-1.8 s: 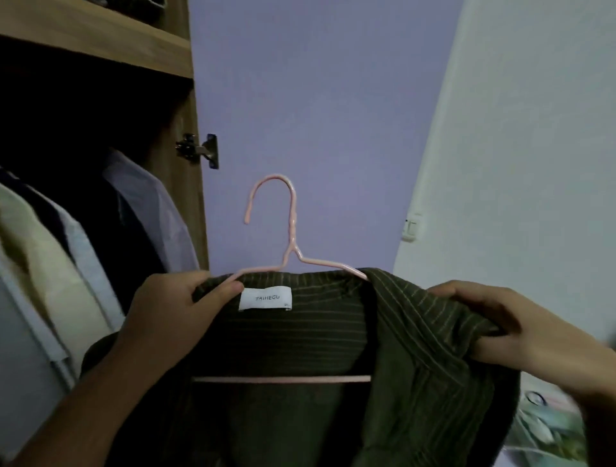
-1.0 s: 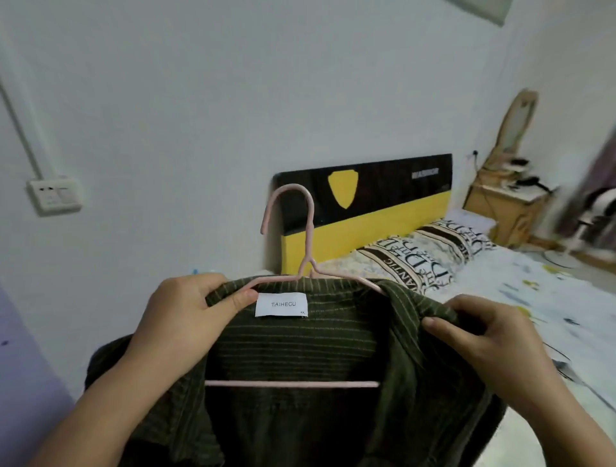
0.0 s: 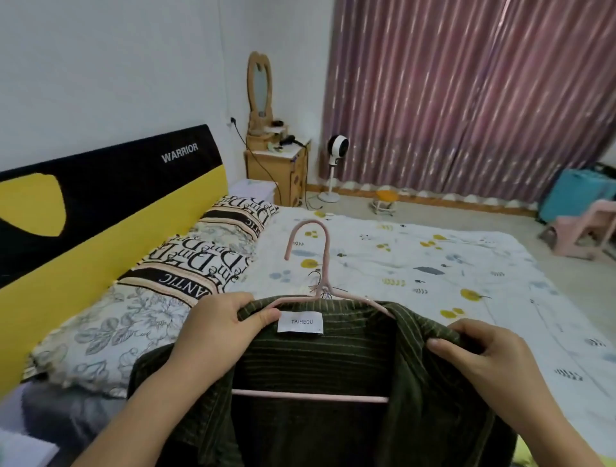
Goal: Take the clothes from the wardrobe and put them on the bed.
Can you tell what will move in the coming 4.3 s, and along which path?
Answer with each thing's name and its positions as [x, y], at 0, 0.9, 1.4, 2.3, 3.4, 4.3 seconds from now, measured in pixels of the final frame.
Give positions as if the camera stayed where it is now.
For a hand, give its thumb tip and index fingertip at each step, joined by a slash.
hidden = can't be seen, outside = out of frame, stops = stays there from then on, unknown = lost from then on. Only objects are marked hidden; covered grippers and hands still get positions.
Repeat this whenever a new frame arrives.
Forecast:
dark green striped shirt on pink hanger: [313, 395] [323, 289] [317, 317] [308, 340] [308, 340] hidden
left hand: [276, 306]/[252, 323] [312, 245]/[305, 254] [309, 279]/[305, 285] [313, 297]/[310, 299] outside unknown
right hand: [422, 341]/[445, 359] [373, 261]/[382, 267] [349, 300]/[363, 287] [349, 304]/[349, 308] [86, 313]/[78, 290] unknown

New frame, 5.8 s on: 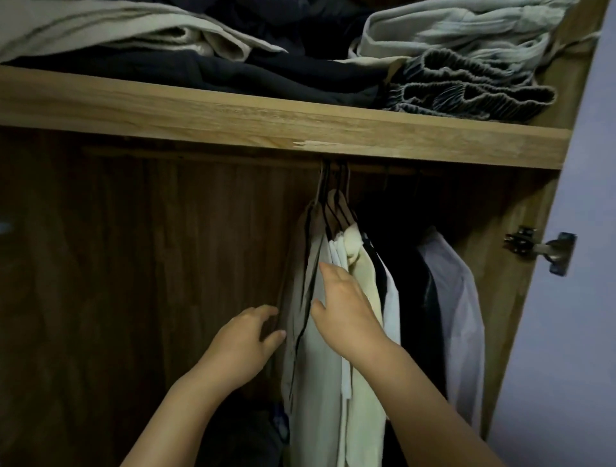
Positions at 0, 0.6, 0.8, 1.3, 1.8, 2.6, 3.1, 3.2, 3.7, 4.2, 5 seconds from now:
grey-beige blazer on white hanger: [310, 356] [305, 331] [299, 321] [327, 338] [437, 454] outside hidden hidden hidden hidden hidden
left hand: [286, 327]/[281, 299] [252, 278]/[255, 258] [244, 274]/[247, 254] [258, 272]/[263, 257] [374, 309]/[371, 320] outside unknown
right hand: [313, 290]/[319, 250] [288, 258]/[294, 235] [296, 245]/[294, 212] [343, 303]/[316, 254] outside/[556, 422] unknown

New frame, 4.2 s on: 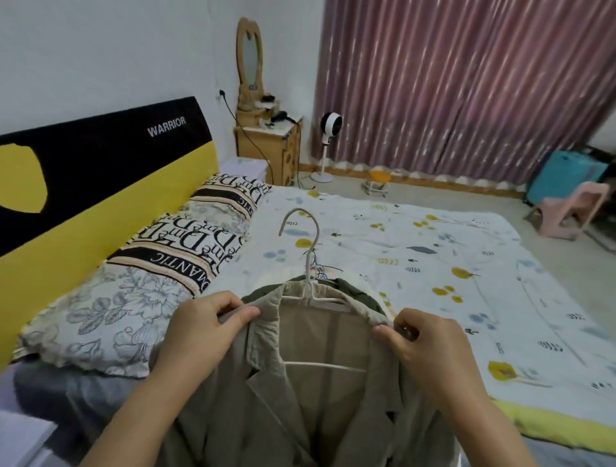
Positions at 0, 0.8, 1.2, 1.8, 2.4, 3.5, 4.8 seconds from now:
grey-beige blazer on white hanger: [313, 395] [325, 298] [317, 324] [314, 342] [278, 346] stops
left hand: [254, 309]/[247, 321] [304, 235]/[299, 241] [302, 279]/[296, 264] [297, 299]/[292, 295] [265, 269]/[261, 271] unknown
right hand: [371, 325]/[401, 345] [361, 254]/[366, 257] [350, 279]/[354, 283] [339, 299]/[341, 293] [291, 276]/[290, 271] unknown

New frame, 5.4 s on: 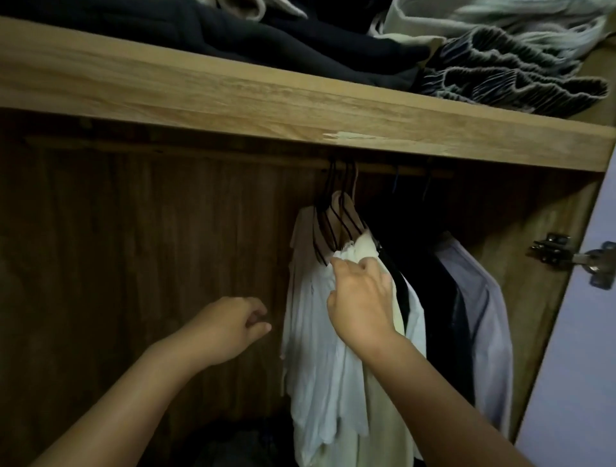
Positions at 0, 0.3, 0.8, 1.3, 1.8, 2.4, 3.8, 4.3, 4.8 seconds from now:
white T-shirt on black hanger: [322, 356] [303, 345] [290, 319] [373, 431] outside hidden hidden hidden hidden
left hand: [274, 320]/[273, 304] [268, 296]/[272, 285] [264, 262]/[273, 255] [328, 259]/[334, 225] outside unknown
right hand: [337, 284]/[332, 249] [297, 268]/[303, 257] [320, 269]/[308, 237] [523, 452]/[475, 403] unknown

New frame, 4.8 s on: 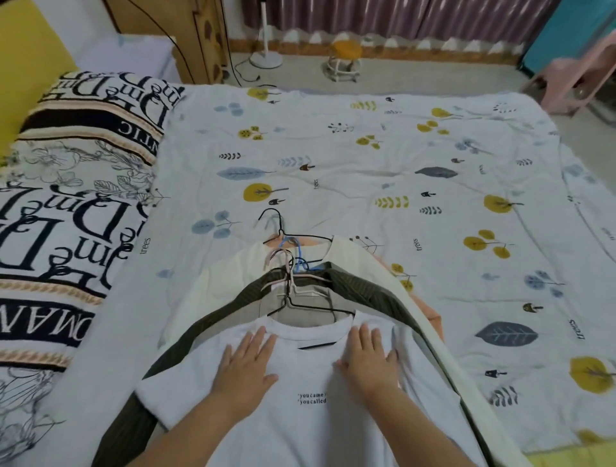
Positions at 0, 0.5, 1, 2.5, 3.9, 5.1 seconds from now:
white T-shirt on black hanger: [308, 404] outside stops
left hand: [273, 367]/[269, 328] [263, 354]/[265, 333] unknown
right hand: [341, 353]/[355, 323] [350, 375]/[347, 355] unknown

